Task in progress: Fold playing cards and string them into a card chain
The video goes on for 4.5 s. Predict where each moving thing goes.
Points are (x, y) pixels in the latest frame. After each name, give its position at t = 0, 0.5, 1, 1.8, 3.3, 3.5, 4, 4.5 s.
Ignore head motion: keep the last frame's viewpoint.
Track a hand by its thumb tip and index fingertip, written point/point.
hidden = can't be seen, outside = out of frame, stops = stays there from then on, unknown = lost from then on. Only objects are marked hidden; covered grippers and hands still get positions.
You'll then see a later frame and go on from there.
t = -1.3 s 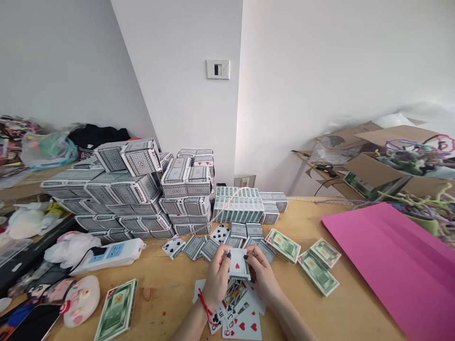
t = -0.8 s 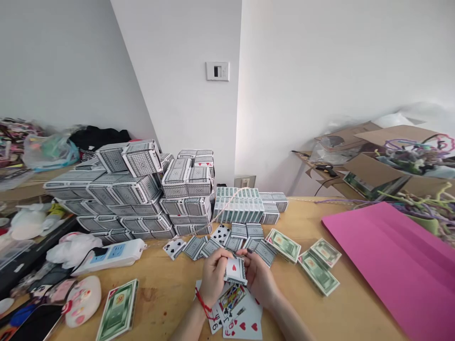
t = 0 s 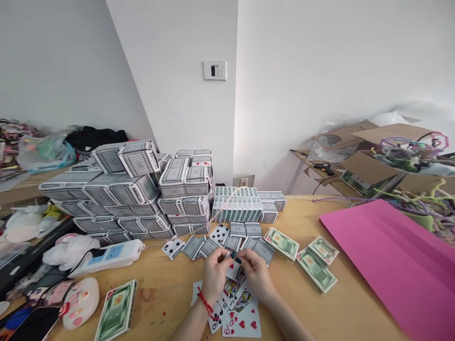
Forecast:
folded ace of hearts card piece: (233, 265) (234, 259) (237, 261) (239, 259) (240, 263) (239, 262) (237, 257) (239, 257)
left hand: (232, 255)/(230, 262) (227, 251)/(229, 247) (229, 255)/(237, 248) (219, 251)/(221, 246) (242, 274)/(243, 247) (239, 274)/(243, 247) (234, 269)/(237, 241) (236, 269)/(239, 243)
right hand: (239, 257)/(237, 263) (237, 262)/(241, 260) (243, 255)/(239, 263) (248, 252)/(236, 264) (247, 255)/(245, 260) (247, 254)/(245, 259) (246, 252)/(248, 261) (242, 257)/(251, 264)

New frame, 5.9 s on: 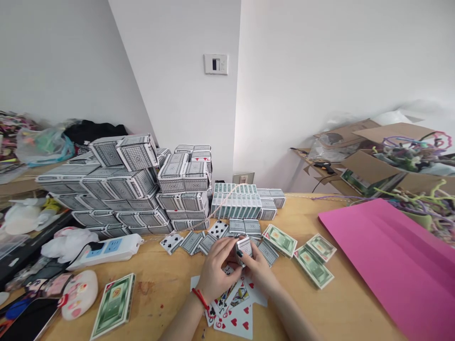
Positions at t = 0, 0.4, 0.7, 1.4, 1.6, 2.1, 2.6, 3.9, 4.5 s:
folded ace of hearts card piece: (242, 251) (243, 253) (242, 255) (243, 254) (245, 254) (234, 252) (238, 253) (236, 248) (234, 248)
left hand: (235, 264)/(238, 240) (233, 268)/(238, 242) (234, 269)/(239, 243) (234, 258)/(237, 239) (225, 246)/(227, 258) (232, 263)/(239, 258) (241, 273)/(239, 249) (231, 260)/(233, 239) (228, 259)/(232, 240)
right hand: (242, 253)/(240, 243) (239, 254)/(235, 256) (240, 255)/(234, 254) (241, 253)/(238, 255) (239, 255)/(237, 255) (232, 267)/(241, 235) (243, 255)/(243, 234) (245, 247)/(238, 245) (244, 248)/(238, 256)

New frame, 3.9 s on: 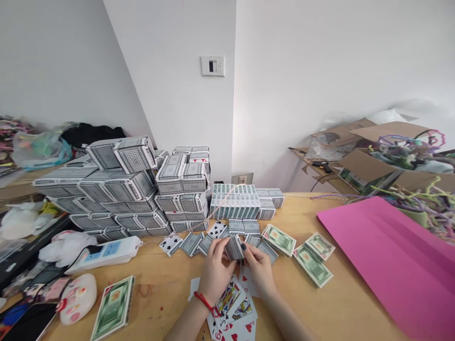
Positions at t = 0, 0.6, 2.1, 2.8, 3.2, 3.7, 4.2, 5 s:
folded ace of hearts card piece: (235, 248) (232, 248) (228, 259) (228, 254) (237, 239) (246, 234) stops
jack and eight playing card pair: (227, 298) (227, 298) (227, 298) (227, 298) (227, 298) (231, 288) (227, 255) (227, 250)
left hand: (231, 260)/(232, 239) (227, 260)/(231, 241) (223, 244)/(222, 259) (221, 244)/(219, 261) (223, 244)/(229, 258) (234, 317)/(236, 266) (227, 255)/(226, 259) (224, 249)/(225, 246)
right hand: (244, 247)/(237, 245) (243, 248)/(237, 256) (229, 267)/(233, 271) (234, 259)/(234, 263) (248, 244)/(243, 238) (250, 243)/(247, 245) (241, 249)/(239, 251) (244, 247)/(246, 257)

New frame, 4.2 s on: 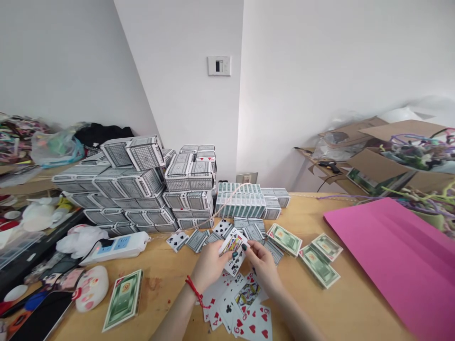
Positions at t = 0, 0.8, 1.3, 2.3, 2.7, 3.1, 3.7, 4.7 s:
left hand: (232, 252)/(231, 256) (230, 246)/(230, 244) (232, 245)/(234, 245) (231, 244)/(229, 251) (230, 244)/(231, 247) (235, 252)/(235, 251) stops
right hand: (246, 246)/(244, 249) (249, 244)/(251, 255) (245, 247)/(245, 254) (245, 247)/(246, 256) (245, 247)/(249, 258) (246, 247)/(248, 258) (245, 249)/(253, 264) (246, 250)/(251, 261)

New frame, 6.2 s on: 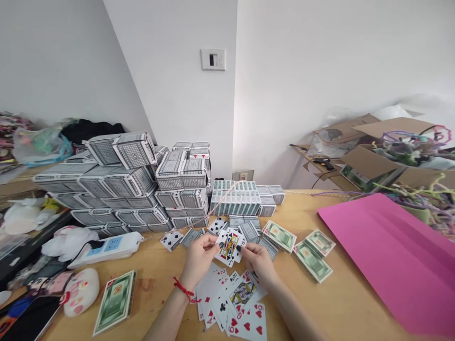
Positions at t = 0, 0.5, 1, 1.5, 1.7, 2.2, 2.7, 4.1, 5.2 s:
jack and eight playing card pair: (230, 246) (228, 252) (229, 253) (229, 253) (230, 250) (229, 253) (228, 255) (226, 253) (235, 260)
left hand: (222, 246)/(223, 243) (220, 247)/(225, 243) (225, 248)/(228, 244) (224, 250)/(222, 252) (225, 245)/(222, 252) (220, 243)/(220, 254) (220, 245)/(223, 250) (216, 246)/(217, 255) (229, 259)/(235, 264)

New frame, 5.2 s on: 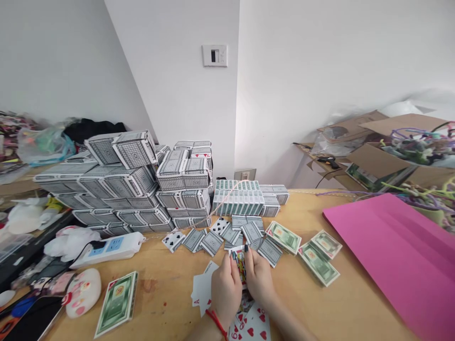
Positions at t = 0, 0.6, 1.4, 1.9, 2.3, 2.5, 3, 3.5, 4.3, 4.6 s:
left hand: (232, 261)/(238, 266) (227, 252)/(229, 269) (228, 253)/(234, 248) (228, 254)/(234, 249) (227, 255)/(231, 256) (226, 256)/(230, 261) (237, 255)/(234, 252) (231, 252)/(231, 258) (238, 258)/(235, 258) (235, 255)/(234, 246)
right hand: (245, 250)/(251, 269) (244, 251)/(237, 252) (244, 249)/(239, 248) (245, 249)/(242, 252) (243, 253)/(244, 254) (245, 249)/(242, 253) (241, 251)/(239, 258) (240, 255)/(235, 260) (245, 246)/(241, 246) (247, 244)/(244, 246)

